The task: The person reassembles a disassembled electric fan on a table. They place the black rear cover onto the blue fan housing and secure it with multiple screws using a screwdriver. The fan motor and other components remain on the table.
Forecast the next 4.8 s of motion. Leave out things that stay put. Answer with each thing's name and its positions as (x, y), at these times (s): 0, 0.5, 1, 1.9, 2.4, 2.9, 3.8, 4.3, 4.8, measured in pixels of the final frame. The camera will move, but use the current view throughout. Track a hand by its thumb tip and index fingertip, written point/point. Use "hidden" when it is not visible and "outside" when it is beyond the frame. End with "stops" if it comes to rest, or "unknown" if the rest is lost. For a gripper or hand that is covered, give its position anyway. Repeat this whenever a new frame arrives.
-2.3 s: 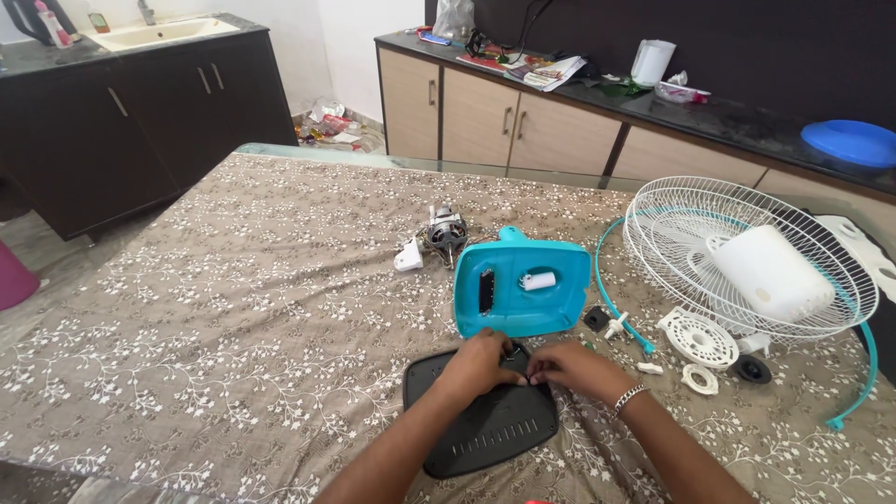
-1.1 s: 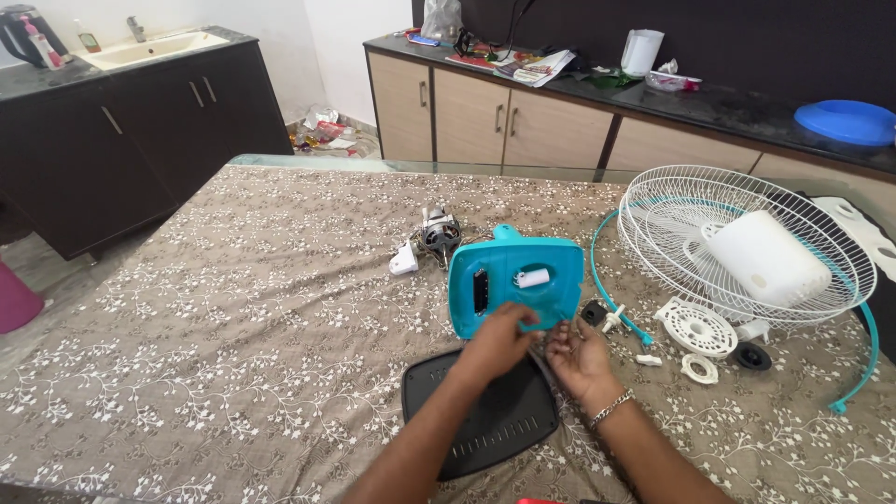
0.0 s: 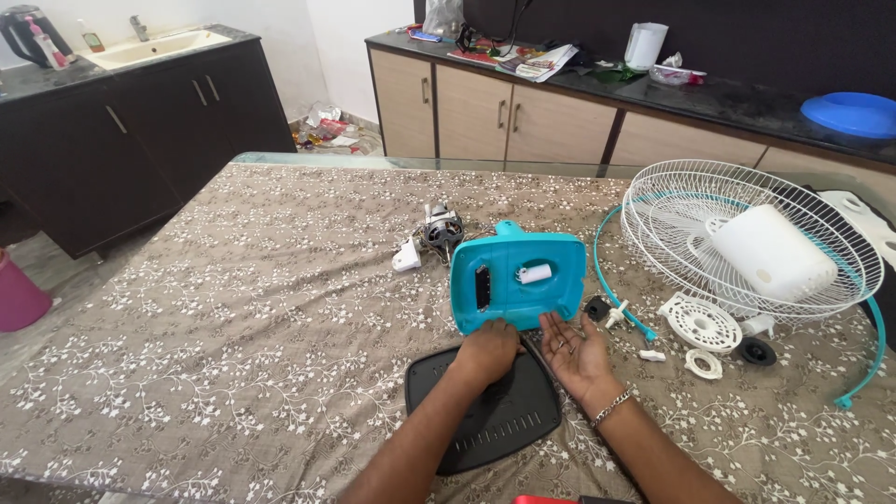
black plastic cover plate: (489, 410) (489, 410) (489, 410) (489, 410) (478, 411) (509, 319) (514, 288) (513, 284) (494, 300)
blue fan housing: (518, 280) (518, 280) (518, 280) (518, 280) (518, 280) (518, 280) (518, 280) (506, 235) (491, 247)
left hand: (522, 353)/(506, 337) (554, 340)/(556, 325) (556, 350)/(556, 328) (425, 360)/(411, 343) (424, 374)/(418, 356) (458, 347)/(462, 336) (449, 294)/(443, 287) (447, 288)/(443, 270) (434, 277)/(436, 272)
right hand: (584, 313)/(552, 315) (580, 316)/(549, 321) (583, 315)/(600, 342) (547, 363)/(557, 358) (525, 403)/(540, 366) (610, 297)/(549, 310) (575, 293)/(583, 272) (569, 283)/(577, 263) (554, 294)/(553, 293)

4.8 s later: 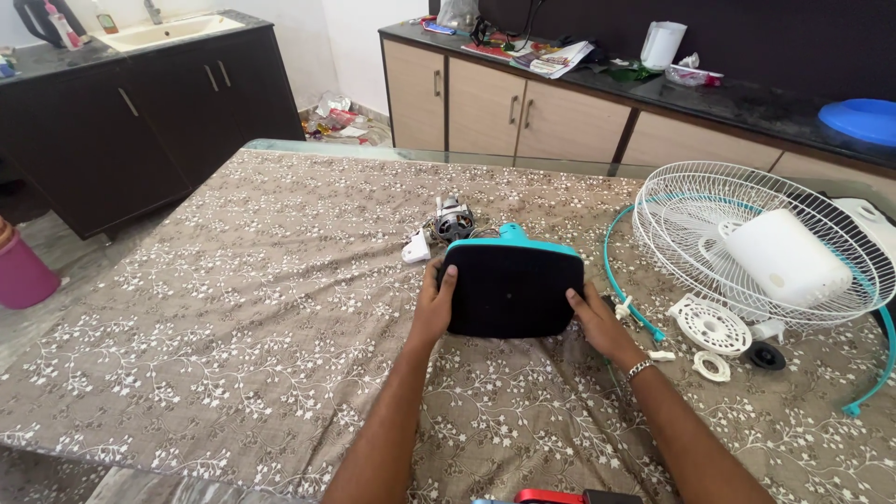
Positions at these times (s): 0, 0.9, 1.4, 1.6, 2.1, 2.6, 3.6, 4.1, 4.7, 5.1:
black plastic cover plate: (510, 291) (510, 291) (515, 287) (515, 291) (515, 287) (523, 295) stops
blue fan housing: (511, 238) (507, 239) (518, 232) (520, 235) (524, 227) (490, 234) (483, 247) (477, 242) (465, 232) (457, 234)
left hand: (450, 266)/(452, 262) (466, 250)/(465, 251) (477, 335)/(464, 282) (476, 332)/(461, 286) (475, 270)/(438, 248) (573, 276)/(554, 231) (571, 286)/(556, 242) stops
right hand: (570, 288)/(567, 287) (561, 261)/(572, 245) (555, 325)/(563, 274) (556, 327)/(565, 280) (567, 315)/(566, 287) (588, 312)/(584, 295) (611, 360)/(607, 356) (610, 323)/(605, 323) (581, 266)/(578, 260) (589, 260)/(580, 254)

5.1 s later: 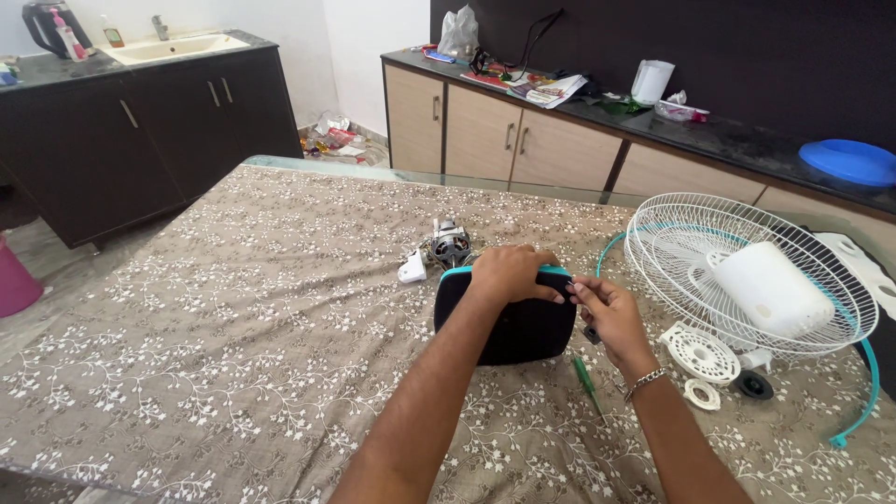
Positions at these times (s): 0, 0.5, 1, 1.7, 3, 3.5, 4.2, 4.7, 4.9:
green-handled screwdriver: (584, 378) (584, 378) (584, 378) (584, 378) (584, 370) (619, 289) (599, 308) (596, 308) (591, 306)
left hand: (562, 308)/(554, 266) (561, 306)/(555, 265) (561, 307)/(554, 266) (562, 309)/(554, 267) (571, 289)/(569, 277) stops
right hand: (580, 287)/(572, 281) (575, 289)/(575, 282) (570, 290)/(572, 283) (569, 284)/(571, 281) (579, 375)/(589, 359) (622, 291)/(622, 282) (594, 311)/(605, 305) (590, 309)/(602, 305) (582, 308)/(600, 302)

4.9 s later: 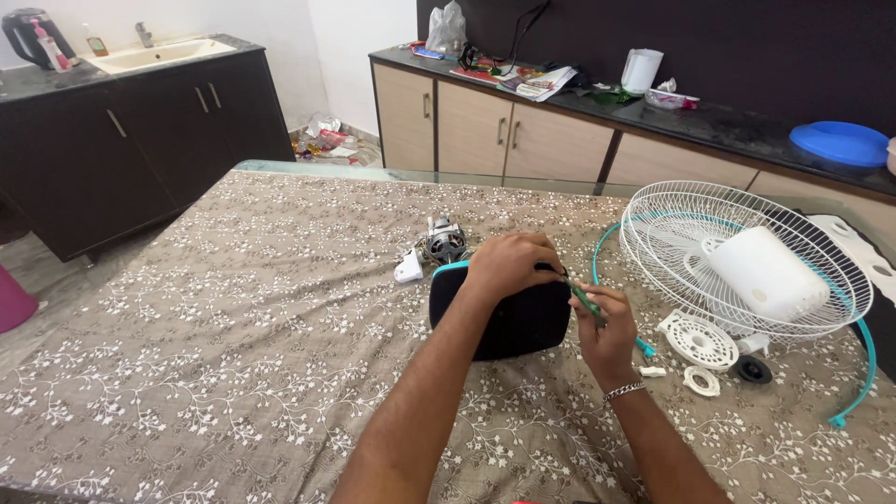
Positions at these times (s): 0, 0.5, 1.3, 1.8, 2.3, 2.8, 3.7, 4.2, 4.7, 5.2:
right hand: (575, 301)/(593, 295) (579, 305)/(590, 283) (579, 311)/(581, 298) (580, 310)/(578, 302) (583, 310)/(579, 302) (579, 313)/(581, 304) (587, 310)/(585, 296) (581, 316)/(575, 304) (575, 306)/(571, 296) (588, 304)/(591, 291)

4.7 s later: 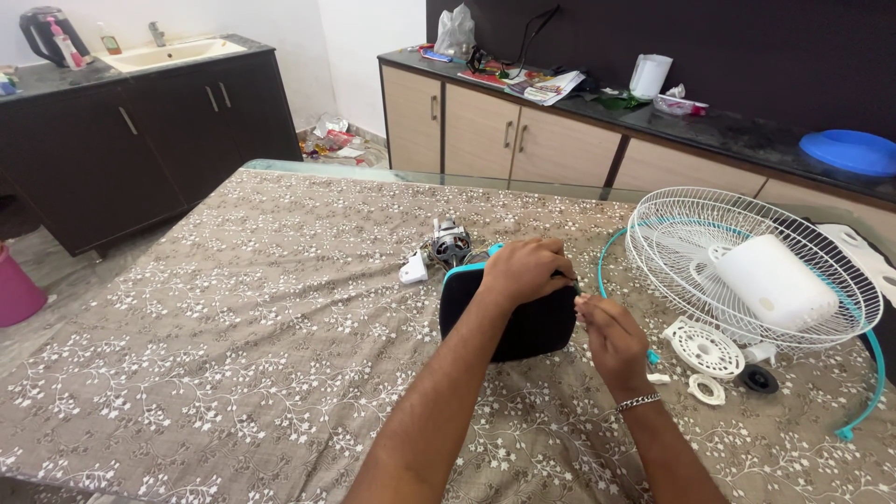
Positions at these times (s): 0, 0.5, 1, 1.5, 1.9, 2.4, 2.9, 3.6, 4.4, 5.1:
blue fan housing: (469, 267) (467, 269) (469, 266) (470, 267) (469, 267) (466, 269) (505, 260) stops
green-handled screwdriver: (580, 293) (589, 291) (601, 294) (627, 327) (629, 362) (618, 363) (601, 336) (532, 343) (518, 343) (514, 348)
left hand: (567, 284)/(567, 277) (568, 284)/(568, 274) (568, 284)/(568, 276) (573, 282)/(571, 272) (571, 283)/(569, 271) (579, 257)/(568, 255) (472, 265)/(446, 243) (480, 325)/(463, 300) outside/(510, 452) outside/(507, 439)
right hand: (583, 311)/(579, 300) (596, 308)/(600, 296) (591, 299)/(604, 289) (608, 335)/(612, 342) (618, 383)/(620, 372) (609, 379)/(611, 376) (582, 344)/(588, 346) (509, 349)/(507, 349) (504, 348)/(503, 353) (500, 356)/(501, 361)

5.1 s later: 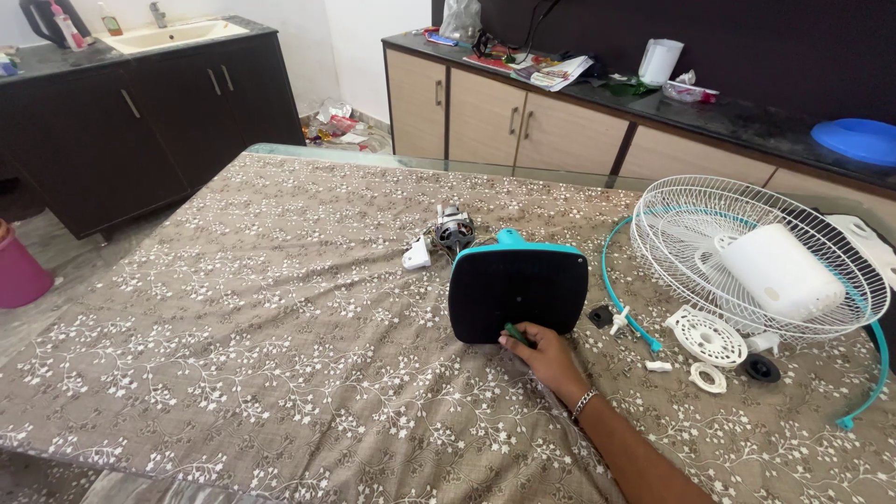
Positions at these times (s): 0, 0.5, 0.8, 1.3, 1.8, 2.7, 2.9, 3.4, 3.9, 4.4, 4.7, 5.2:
black plastic cover plate: (518, 295) (517, 295) (516, 295) (518, 296) (519, 294) (525, 261) (527, 260) (529, 262) (526, 258) stops
blue fan housing: (514, 244) (513, 243) (511, 244) (512, 243) (512, 243) (499, 215) (503, 214) (506, 215) (500, 212) (474, 224) stops
small silver screw: (580, 259) (580, 259) (579, 260) (580, 260) (582, 260) (558, 197) (561, 197) (563, 200) (559, 195) (547, 191) stops
left hand: (503, 486)/(509, 422) (503, 487)/(507, 426) (500, 479)/(504, 422) (492, 461)/(495, 418) (479, 316)/(458, 301) (496, 295)/(493, 291) (497, 296)/(495, 293) (499, 297)/(495, 293) (496, 295)/(492, 289) (489, 295)/(488, 293) stops
right hand: (503, 341)/(503, 346) (503, 343)/(502, 341) (500, 347)/(499, 342) (500, 346)/(500, 343) (504, 344)/(504, 344) (512, 332)/(505, 333) (511, 334)/(504, 335) (511, 333)/(505, 336) (505, 334)/(510, 321) stops

